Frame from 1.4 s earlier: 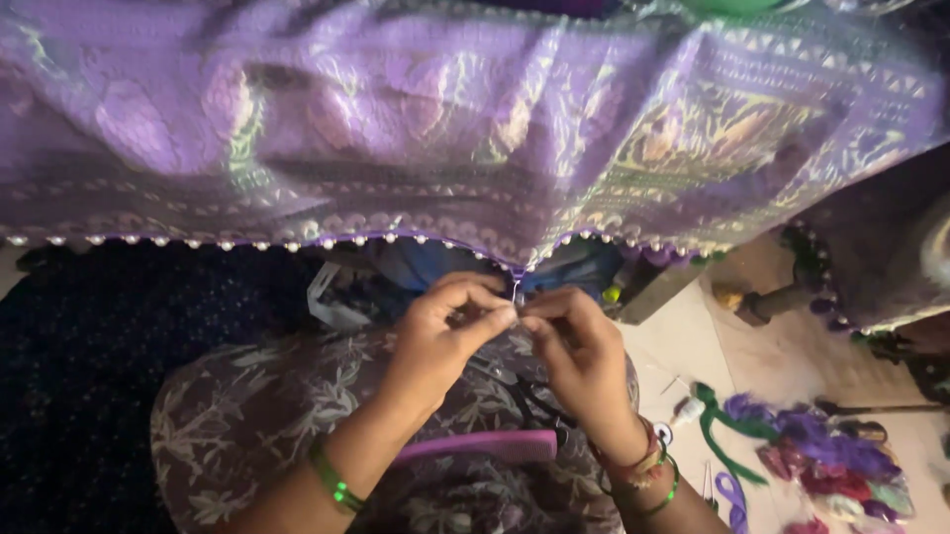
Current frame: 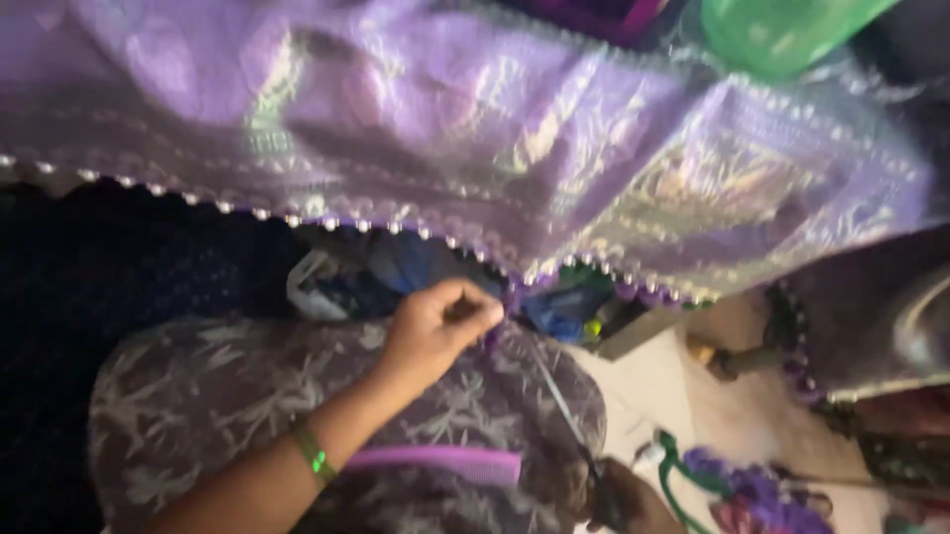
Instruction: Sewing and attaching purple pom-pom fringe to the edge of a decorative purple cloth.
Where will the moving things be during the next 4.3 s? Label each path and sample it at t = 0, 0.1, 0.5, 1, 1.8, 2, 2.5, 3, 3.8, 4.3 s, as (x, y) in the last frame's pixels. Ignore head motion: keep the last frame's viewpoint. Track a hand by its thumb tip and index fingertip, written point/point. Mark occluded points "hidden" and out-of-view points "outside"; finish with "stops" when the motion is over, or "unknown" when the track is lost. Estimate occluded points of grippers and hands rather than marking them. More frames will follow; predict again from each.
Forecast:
black-handled scissors: (585, 445) (591, 445) (570, 407) (609, 412) (605, 346) (598, 331) (583, 338) (547, 468) (533, 447) (519, 426)
purple thread bundle: (496, 326) (495, 326) (489, 323) (483, 318) (466, 323) (469, 315) (475, 312) (421, 404) (388, 336) (464, 366)
left hand: (494, 313)/(489, 313) (493, 303)/(487, 304) (479, 290)/(474, 293) (480, 264)/(476, 237) (490, 288)/(501, 287) (487, 287)/(497, 286) (483, 299)/(489, 302) (394, 419)/(399, 424) (345, 350)/(340, 326) (440, 392)/(430, 384)
right hand: (600, 475)/(585, 473) (603, 488)/(597, 486) (597, 487)/(600, 476) (602, 469)/(626, 462) (627, 417)/(644, 372) (607, 397)/(632, 359) (606, 395)/(625, 379) (580, 509)/(563, 470) (448, 338)/(442, 323) (512, 358)/(515, 349)

